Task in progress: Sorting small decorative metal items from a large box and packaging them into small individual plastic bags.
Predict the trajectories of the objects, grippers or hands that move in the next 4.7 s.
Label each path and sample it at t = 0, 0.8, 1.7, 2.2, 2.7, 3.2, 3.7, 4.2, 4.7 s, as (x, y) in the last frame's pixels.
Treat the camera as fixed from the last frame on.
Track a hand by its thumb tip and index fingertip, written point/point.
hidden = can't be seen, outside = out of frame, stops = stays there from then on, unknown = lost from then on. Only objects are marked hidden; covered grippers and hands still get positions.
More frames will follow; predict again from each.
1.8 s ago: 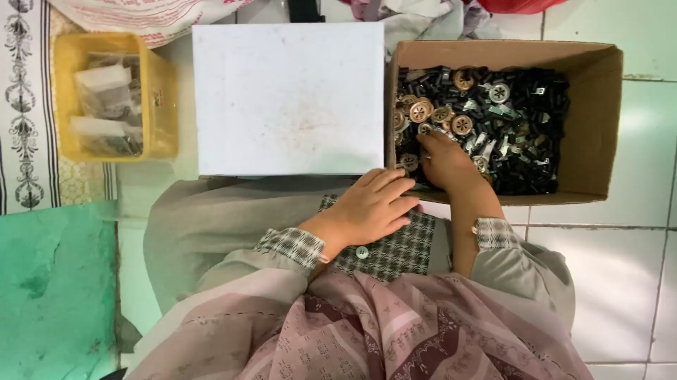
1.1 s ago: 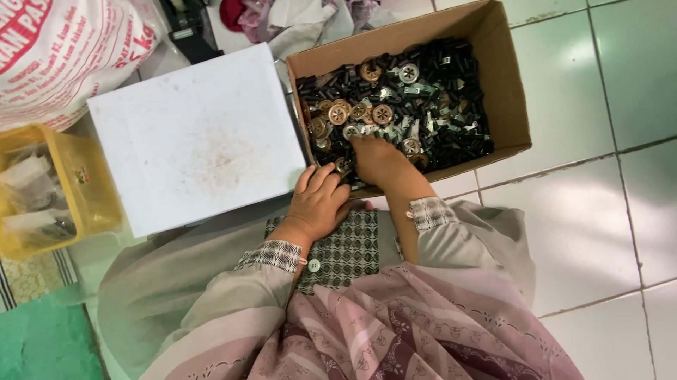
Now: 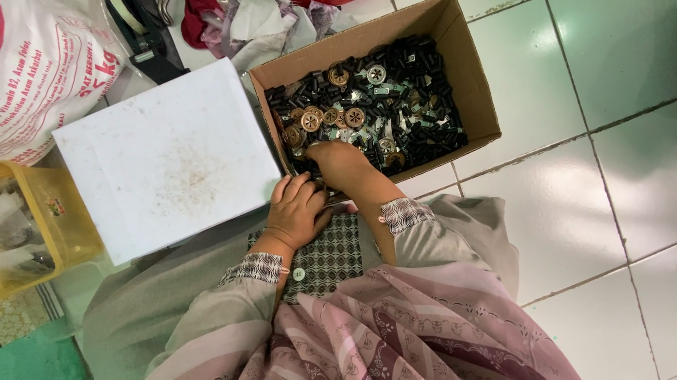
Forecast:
gold flower-cutout metal disc: hidden (292, 149) (315, 180) (316, 176) (251, 181) (218, 144) (201, 151) stops
left hand: (332, 206)/(323, 198) (290, 156)/(286, 155) (311, 183)/(309, 186) (311, 181)/(307, 184) (246, 194)/(234, 176) (199, 179)/(188, 163) (211, 175)/(197, 155) (312, 185)/(310, 173) (319, 140)/(316, 149)
right hand: (322, 161)/(314, 162) (334, 121)/(328, 110) (342, 158)/(336, 148) (323, 152)/(319, 146) (263, 175)/(256, 170) (228, 140)/(226, 133) (228, 141)/(218, 136) (333, 138)/(327, 128) (335, 135)/(333, 136)

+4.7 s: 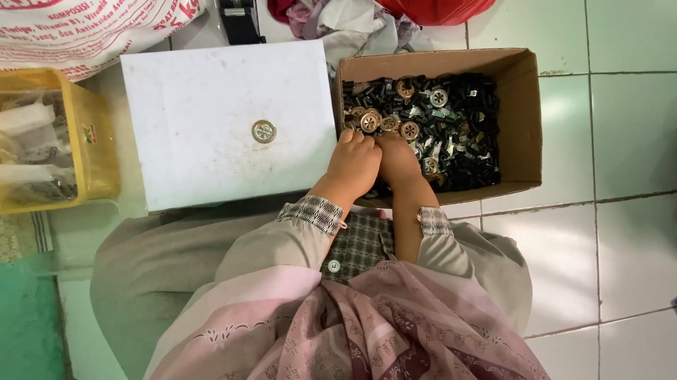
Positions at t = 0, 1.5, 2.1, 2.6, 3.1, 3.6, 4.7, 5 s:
pale gold flower-cutout metal disc: (438, 98) (438, 98) (438, 98) (420, 114) (398, 133) (260, 163) stops
left hand: (372, 153)/(368, 162) (352, 244)/(353, 221) (401, 183)/(407, 164) (374, 150)/(379, 136) (386, 146)/(387, 131) (232, 174)/(231, 171) (357, 179)/(350, 182) (360, 177)/(349, 180)
right hand: (377, 151)/(374, 151) (397, 152)/(393, 142) (436, 123)/(441, 108) (426, 126)/(426, 117) (410, 137)/(407, 131) (267, 165)/(265, 157) (373, 156)/(366, 133) (371, 156)/(368, 139)

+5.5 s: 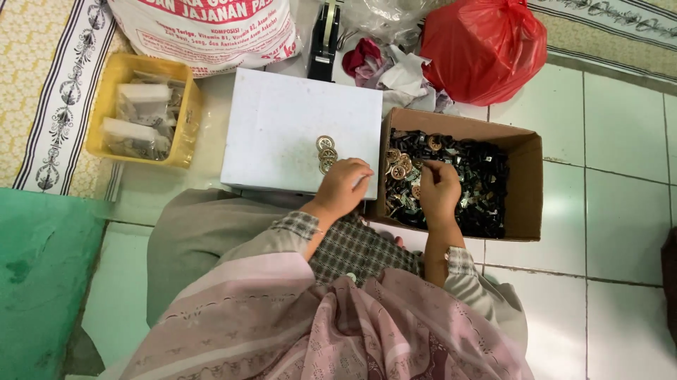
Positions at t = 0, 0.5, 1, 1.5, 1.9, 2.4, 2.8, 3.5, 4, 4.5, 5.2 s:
brass flower-cutout metal disc: (419, 165) (324, 141) (325, 141) (325, 141) (325, 141) (325, 141) (325, 141) (325, 141) (325, 141) (325, 141) hidden
gold flower-cutout metal disc: hidden hidden hidden hidden hidden (367, 151) (323, 136) (326, 137) (326, 137) (326, 137) hidden
copper flower-cutout metal disc: (417, 191) (417, 191) (417, 191) (417, 191) (417, 191) (417, 191) (417, 191) (417, 191) (417, 181) (416, 170) (314, 131)
left hand: (370, 177)/(373, 174) (308, 156)/(317, 139) (313, 160)/(319, 139) (399, 186)/(400, 185) (404, 178)/(397, 184) (345, 170)/(355, 153) (310, 161)/(319, 140) (318, 164)/(316, 141) (312, 161)/(310, 143) (311, 159)/(314, 144) (309, 155)/(313, 141)
right hand: (429, 169)/(428, 163) (335, 144)/(335, 135) (365, 137)/(366, 134) (405, 175)/(407, 164) (400, 180)/(398, 173) (379, 151)/(374, 146) (336, 135)/(335, 129) (424, 176)/(424, 169) (411, 209)/(412, 200) (424, 177)/(426, 172) (326, 134)/(323, 123)

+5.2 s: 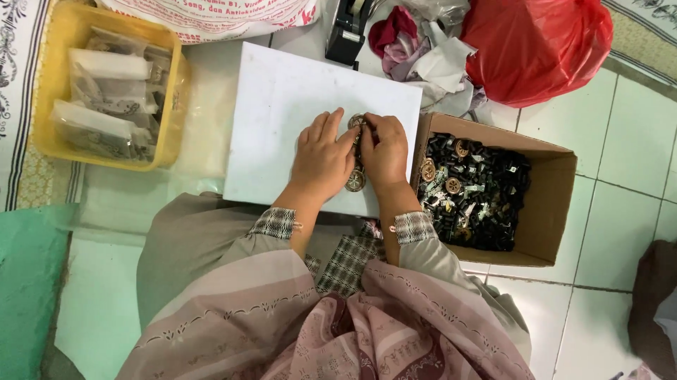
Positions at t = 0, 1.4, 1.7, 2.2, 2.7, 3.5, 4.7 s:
copper flower-cutout metal disc: (357, 122) (393, 107) stops
bronze flower-cutout metal disc: (453, 186) hidden hidden (475, 184) (417, 204) (380, 162) (368, 144)
left hand: (349, 150)/(354, 134) (442, 218)/(430, 216) (438, 207)/(431, 205) (446, 217)/(445, 216) (386, 209)/(388, 201) (361, 176)/(370, 162) (468, 221)/(458, 213)
right hand: (369, 125)/(367, 114) (461, 185)/(459, 168) (451, 182)/(445, 177) (465, 187)/(477, 174) (407, 212)/(421, 202) (373, 168)/(383, 163) (493, 220)/(488, 212)

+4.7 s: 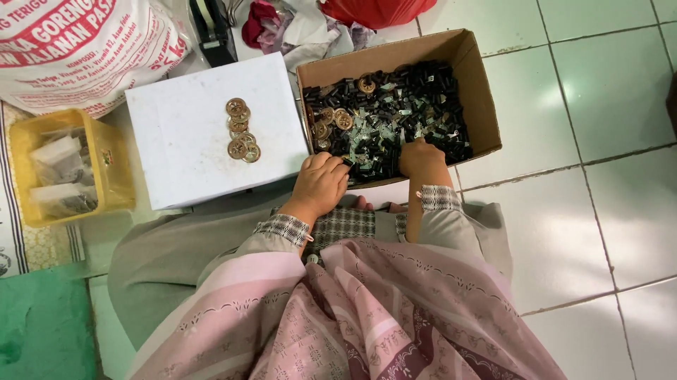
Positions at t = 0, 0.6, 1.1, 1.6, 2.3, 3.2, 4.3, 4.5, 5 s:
gold flower-cutout metal disc: hidden (388, 138) (360, 143) (234, 153) (227, 138) (220, 144) stops
rose-gold flower-cutout metal disc: (344, 121) (344, 121) (344, 121) (344, 121) hidden (334, 125) (314, 112) (256, 125) (225, 131)
left hand: (349, 175)/(344, 172) (340, 157)/(345, 149) (346, 151)/(348, 145) (217, 163)/(219, 163) (206, 153)/(210, 146) (309, 216)/(310, 206) (314, 115)/(314, 107) (247, 121)/(243, 115) (205, 149)/(205, 132)
right hand: (410, 162)/(409, 156) (386, 146)/(382, 139) (364, 146)/(363, 141) (239, 154)/(230, 155) (257, 117)/(239, 122) (338, 135)/(342, 120) (321, 115)/(317, 105) (264, 128)/(262, 114) (234, 128)/(226, 121)

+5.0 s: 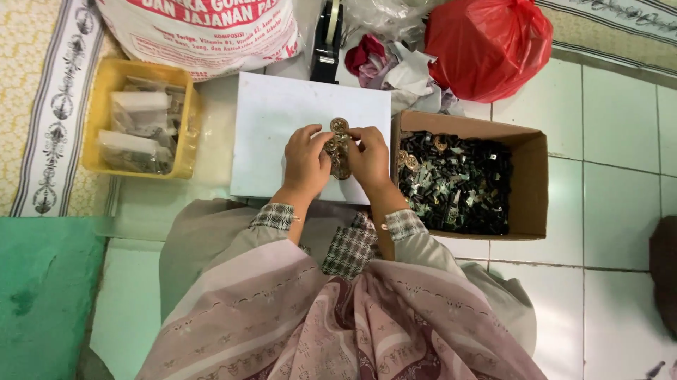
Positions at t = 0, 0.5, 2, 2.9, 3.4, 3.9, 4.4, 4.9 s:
gold flower-cutout metal disc: (411, 161) (419, 165) (327, 138) stops
left hand: (320, 149)/(329, 135) (416, 184)/(421, 185) (312, 157)/(316, 146) (242, 231)/(240, 215) (218, 235)/(218, 229) (252, 237)/(245, 241) (220, 183)/(224, 178) (224, 188)/(225, 191)
right hand: (350, 138)/(347, 130) (422, 167)/(421, 160) (335, 136)/(335, 130) (305, 234)/(300, 230) (212, 203)/(214, 202) (304, 275)/(295, 246) (299, 275)/(291, 248) (299, 271)/(292, 244)

